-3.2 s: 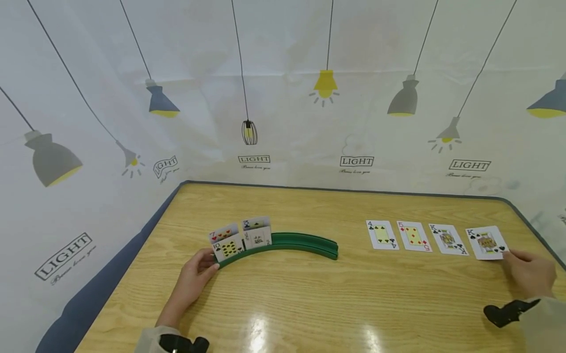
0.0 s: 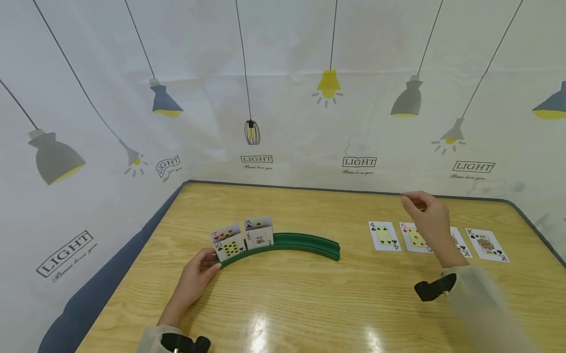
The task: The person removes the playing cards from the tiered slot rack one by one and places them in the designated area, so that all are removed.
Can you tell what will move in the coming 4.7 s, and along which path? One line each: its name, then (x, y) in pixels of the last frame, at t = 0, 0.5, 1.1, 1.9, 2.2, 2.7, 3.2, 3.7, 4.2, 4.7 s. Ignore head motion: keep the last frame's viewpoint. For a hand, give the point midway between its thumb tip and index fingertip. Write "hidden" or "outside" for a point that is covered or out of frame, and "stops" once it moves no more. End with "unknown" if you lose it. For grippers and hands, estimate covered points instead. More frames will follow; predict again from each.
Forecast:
joker card: (260, 238) (260, 238) (260, 238) (260, 238) (260, 238) (260, 238) (263, 237) (283, 233) (328, 231) (379, 232)
right hand: (396, 196) (345, 206) (292, 227) (275, 238) (272, 239) (272, 238) (275, 235) (295, 232) (338, 230) (386, 234)

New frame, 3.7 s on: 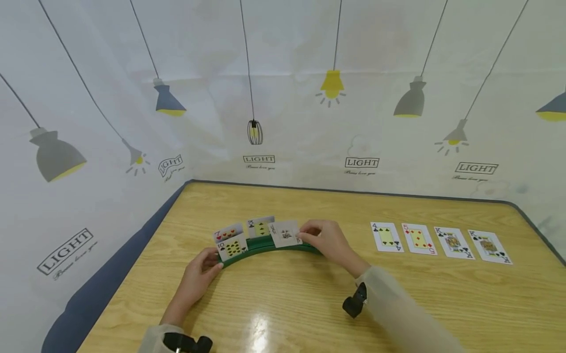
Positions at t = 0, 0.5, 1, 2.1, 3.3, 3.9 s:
joker card: (286, 233) (331, 231) (382, 233) (401, 275) stops
right hand: (298, 232) (341, 231) (389, 235) (408, 269) (406, 274) (396, 255)

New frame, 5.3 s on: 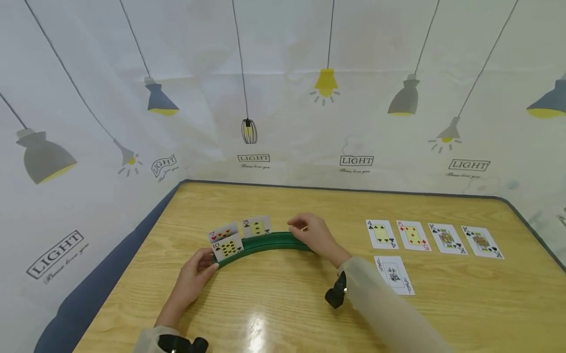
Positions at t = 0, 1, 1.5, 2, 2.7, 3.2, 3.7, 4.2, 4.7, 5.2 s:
three of clubs card: (256, 227) (256, 226) (257, 223) (261, 222) (286, 209) (328, 207) (377, 211) (421, 227) (433, 254) (430, 273)
right hand: (289, 224) (271, 230) (271, 228) (274, 226) (299, 217) (337, 216) (385, 222) (429, 234) (443, 252) (440, 267)

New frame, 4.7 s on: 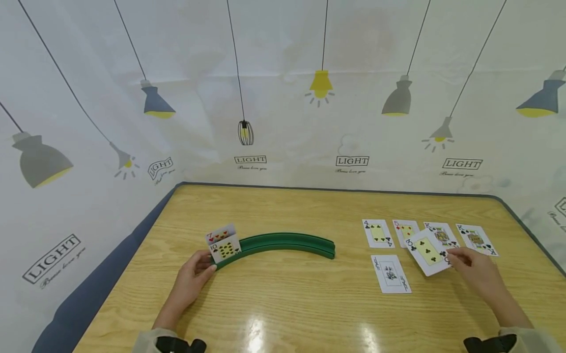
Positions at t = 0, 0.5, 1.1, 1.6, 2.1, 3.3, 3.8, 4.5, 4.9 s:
three of clubs card: (428, 252) (426, 270) stops
right hand: (439, 249) (436, 265) (436, 277) (436, 278) (436, 272) (336, 240) (293, 246) (252, 248) (245, 246)

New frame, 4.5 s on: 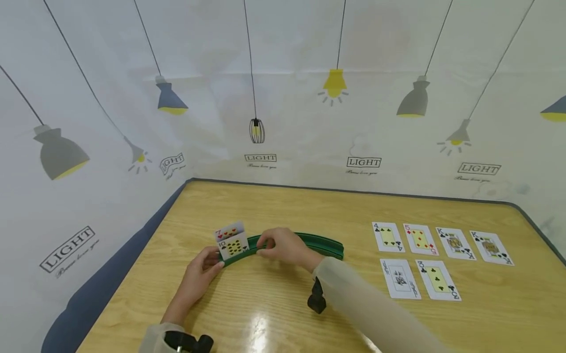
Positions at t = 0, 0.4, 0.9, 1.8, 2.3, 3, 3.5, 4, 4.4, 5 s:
ten of spades card: (233, 246) (233, 246) (234, 247) (236, 249) (238, 245) (279, 228) (316, 213) (360, 202) (394, 204) (442, 215)
right hand: (260, 247) (253, 245) (250, 247) (251, 246) (254, 244) (291, 232) (325, 223) (366, 213) (402, 214) (450, 224)

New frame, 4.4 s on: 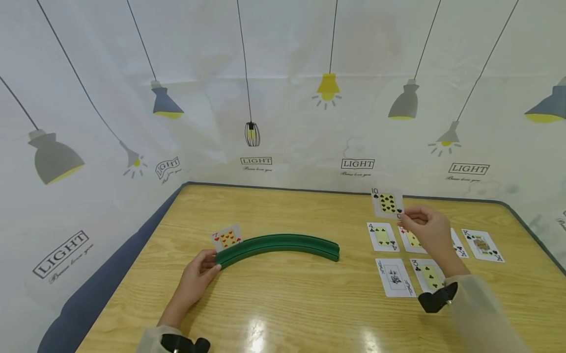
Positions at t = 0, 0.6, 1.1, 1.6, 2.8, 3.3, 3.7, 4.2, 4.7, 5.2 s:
ten of spades card: (387, 203) (433, 213) (462, 228) (468, 255) (468, 281) stops
right hand: (395, 213) (442, 222) (469, 235) (476, 257) (477, 286) (478, 287) unknown

